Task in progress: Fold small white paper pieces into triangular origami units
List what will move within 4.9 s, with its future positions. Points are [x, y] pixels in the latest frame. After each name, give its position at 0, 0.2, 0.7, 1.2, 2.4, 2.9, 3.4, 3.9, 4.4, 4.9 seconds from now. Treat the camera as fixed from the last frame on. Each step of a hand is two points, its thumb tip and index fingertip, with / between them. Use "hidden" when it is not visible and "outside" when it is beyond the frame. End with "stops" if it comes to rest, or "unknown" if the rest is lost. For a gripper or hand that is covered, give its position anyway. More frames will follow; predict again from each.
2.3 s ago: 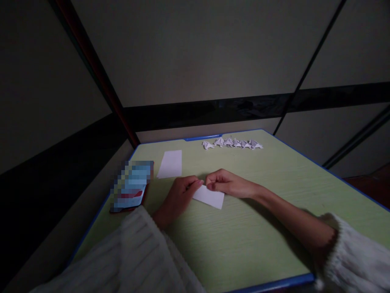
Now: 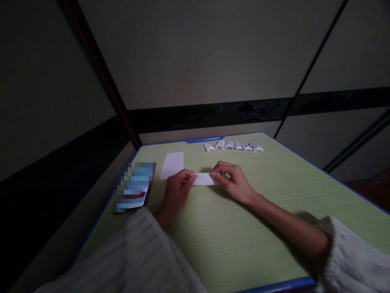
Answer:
small white folded paper: [205, 179] [203, 186] [186, 169] [209, 171] [201, 188] [201, 180] [198, 179] [200, 178] [202, 180] [203, 183]
left hand: [196, 176]/[198, 178] [199, 180]/[200, 187] [177, 166]/[180, 171] [207, 188]/[210, 187] [203, 186]/[200, 179] [201, 178]/[200, 183] [196, 177]/[197, 179] [201, 181]/[200, 182] [205, 184]/[204, 190] [206, 182]/[206, 171]
right hand: [212, 173]/[213, 181] [208, 182]/[207, 187] [225, 168]/[224, 173] [206, 175]/[209, 183] [208, 188]/[211, 191] [209, 173]/[214, 180] [212, 182]/[205, 178] [205, 182]/[207, 178] [209, 173]/[212, 179] [207, 176]/[212, 181]

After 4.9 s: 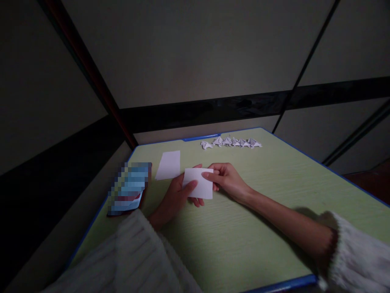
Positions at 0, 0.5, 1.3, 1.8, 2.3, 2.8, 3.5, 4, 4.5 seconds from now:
small white folded paper: [199, 182] [198, 183] [190, 188] [188, 186] [188, 184] [190, 181] [198, 203] [205, 185] [202, 178]
left hand: [202, 181]/[202, 170] [191, 175]/[185, 188] [188, 176]/[193, 178] [189, 172]/[194, 174] [189, 173]/[194, 175] [192, 173]/[196, 177] [200, 179]/[211, 190] [206, 184]/[209, 188] [201, 179]/[201, 178]
right hand: [202, 175]/[208, 180] [200, 179]/[198, 183] [195, 192]/[189, 185] [192, 191]/[189, 187] [191, 192]/[188, 187] [188, 198]/[189, 192] [198, 180]/[200, 179] [206, 166]/[210, 169] [202, 174]/[204, 177]

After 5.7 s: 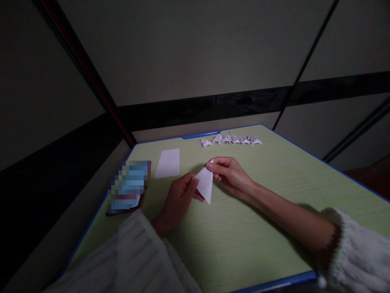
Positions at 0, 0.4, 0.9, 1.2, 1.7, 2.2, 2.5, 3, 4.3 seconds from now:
small white folded paper: [205, 182] [206, 182] [207, 185] [204, 193] [201, 193] [199, 183] [196, 178] [195, 175] [193, 173]
left hand: [201, 180]/[205, 185] [201, 180]/[205, 184] [204, 182]/[207, 187] [205, 180]/[210, 182] [204, 181]/[207, 188] [198, 177]/[201, 178] [195, 173]/[197, 173] [191, 171]/[195, 169] [187, 168]/[185, 169]
right hand: [207, 166]/[209, 169] [209, 164]/[211, 170] [207, 165]/[210, 173] [201, 171]/[205, 179] [200, 173]/[205, 179] [201, 170]/[207, 174] [203, 167]/[207, 171] [205, 165]/[207, 169] [203, 167]/[203, 169]

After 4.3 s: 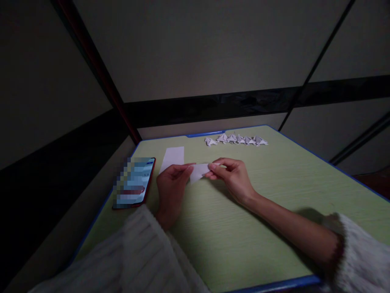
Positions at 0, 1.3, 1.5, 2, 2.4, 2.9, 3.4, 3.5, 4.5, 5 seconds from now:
small white folded paper: [199, 171] [200, 174] [202, 175] [201, 175] [204, 177] [214, 186] [215, 185] [214, 184] [207, 176] [199, 169]
left hand: [193, 166]/[191, 167] [194, 168]/[193, 170] [196, 169]/[194, 171] [197, 169]/[194, 171] [199, 172]/[189, 164] [209, 185]/[207, 189] [211, 185]/[207, 191] [210, 184]/[207, 190] [203, 178]/[201, 185] [197, 173]/[195, 179]
right hand: [209, 165]/[209, 168] [206, 170]/[206, 171] [207, 169]/[208, 171] [208, 169]/[209, 171] [207, 169]/[206, 171] [205, 182]/[210, 183] [214, 163]/[221, 176] [213, 164]/[217, 175] [205, 171]/[214, 181] [204, 173]/[213, 183]

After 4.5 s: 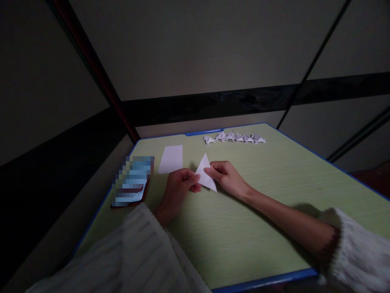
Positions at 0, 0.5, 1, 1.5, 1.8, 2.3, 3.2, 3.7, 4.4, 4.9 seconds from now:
small white folded paper: [205, 174] [197, 167] [197, 164] [205, 169] [202, 165] [206, 172] [205, 176] [202, 188] [207, 198] [208, 201]
left hand: [201, 176]/[200, 182] [195, 171]/[193, 177] [191, 169]/[192, 177] [194, 171]/[195, 163] [211, 179]/[211, 187] [213, 188]/[212, 199] [204, 179]/[204, 189] [205, 180]/[204, 186] [208, 187]/[204, 196] [206, 188]/[202, 198]
right hand: [203, 169]/[212, 179] [202, 170]/[211, 181] [205, 170]/[216, 181] [207, 168]/[215, 174] [204, 168]/[212, 174] [205, 178]/[208, 172] [208, 182]/[211, 178] [208, 198]/[211, 192] [211, 188]/[215, 194] [215, 189]/[219, 196]

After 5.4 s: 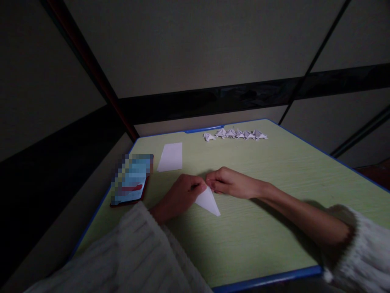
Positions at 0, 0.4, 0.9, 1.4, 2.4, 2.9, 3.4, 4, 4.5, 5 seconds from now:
small white folded paper: [208, 200] [208, 199] [208, 194] [202, 187] [196, 182] [195, 181] [194, 180] [194, 181] [195, 183] [195, 186]
left hand: [205, 186]/[202, 197] [204, 185]/[203, 195] [202, 181]/[199, 193] [204, 176]/[200, 183] [204, 175]/[202, 175] [202, 175]/[201, 175] [201, 172]/[201, 175] [203, 174]/[201, 179] [203, 179]/[203, 184] [203, 179]/[204, 189]
right hand: [213, 186]/[218, 192] [209, 186]/[214, 191] [206, 181]/[212, 186] [205, 179]/[210, 183] [207, 176]/[212, 184] [206, 175]/[211, 181] [203, 173]/[209, 180] [205, 176]/[210, 181] [205, 178]/[214, 186] [206, 179]/[213, 185]

